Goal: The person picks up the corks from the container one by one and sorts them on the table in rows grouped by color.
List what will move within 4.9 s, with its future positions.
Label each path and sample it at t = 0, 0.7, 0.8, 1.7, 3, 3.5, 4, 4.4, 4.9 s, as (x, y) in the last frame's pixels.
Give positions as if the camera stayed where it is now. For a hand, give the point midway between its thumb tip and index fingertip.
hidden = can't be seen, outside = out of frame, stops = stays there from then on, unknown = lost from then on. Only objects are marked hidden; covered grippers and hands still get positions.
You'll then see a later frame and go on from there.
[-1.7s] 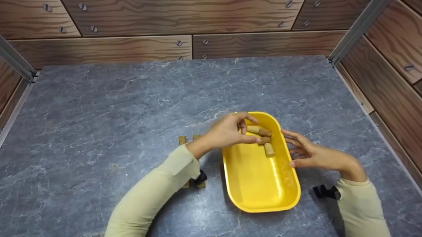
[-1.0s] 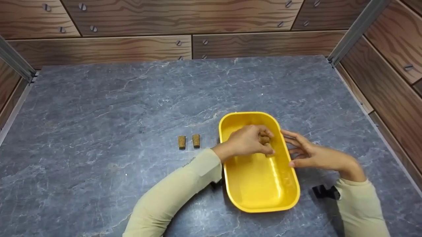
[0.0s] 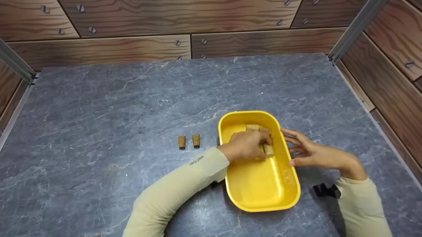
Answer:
light tan cork: (268, 150) (268, 152) (268, 152) (235, 138) (170, 175) (168, 181) stops
left hand: (274, 155) (273, 157) (274, 157) (242, 142) (179, 177) (177, 184) (178, 171) (185, 153) (223, 133)

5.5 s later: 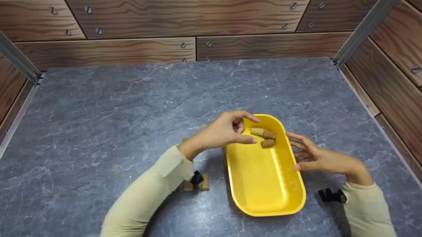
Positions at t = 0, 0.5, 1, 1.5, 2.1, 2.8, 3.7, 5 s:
dark brown cork: (268, 144) (268, 144) (268, 144) (267, 143) (267, 146) (267, 146) (256, 133) (172, 146)
left hand: (263, 136) (275, 142) (274, 150) (279, 147) (276, 150) (272, 151) (261, 139) (181, 150)

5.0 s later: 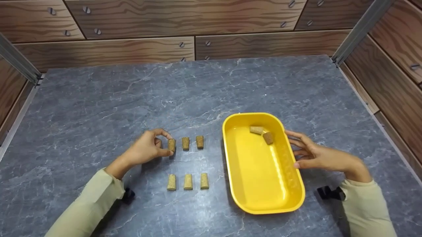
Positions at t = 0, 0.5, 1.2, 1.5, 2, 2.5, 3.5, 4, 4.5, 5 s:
left hand: (181, 149) (178, 149) (182, 137) (197, 129) (225, 119) (259, 127) (277, 141) (276, 145) stops

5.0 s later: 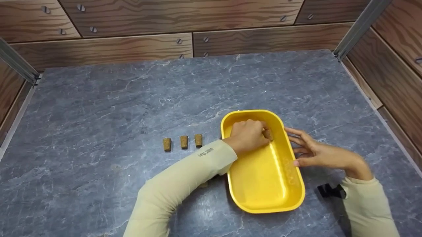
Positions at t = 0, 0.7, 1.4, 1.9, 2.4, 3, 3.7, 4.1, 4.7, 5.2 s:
dark brown cork: (268, 134) (277, 127) (252, 121) (209, 123) (170, 133) (151, 145) stops
left hand: (273, 142) (282, 135) (257, 127) (216, 128) (179, 138) (159, 148) (158, 147) (166, 132) (206, 116) (238, 111)

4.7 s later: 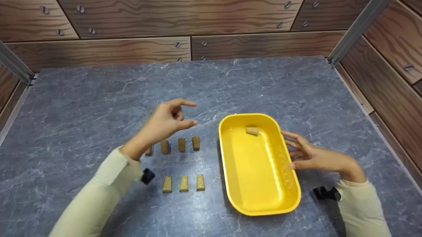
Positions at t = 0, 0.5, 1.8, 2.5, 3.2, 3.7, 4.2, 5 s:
light tan cork: (252, 131) (252, 131) (252, 131) (254, 131) (256, 137) (265, 139) (250, 137) (178, 159)
left hand: (204, 119) (236, 115) (269, 135) (262, 138) (262, 140) (274, 141) (258, 144) (187, 166)

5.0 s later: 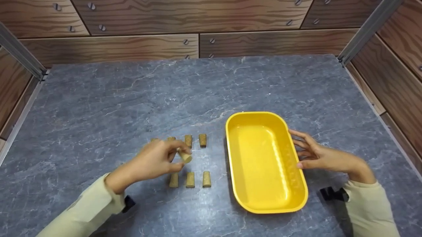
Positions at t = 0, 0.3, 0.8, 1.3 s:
light tan cork: (185, 155) (169, 168) (155, 176) (153, 179)
left hand: (194, 163) (179, 175) (165, 182) (163, 185)

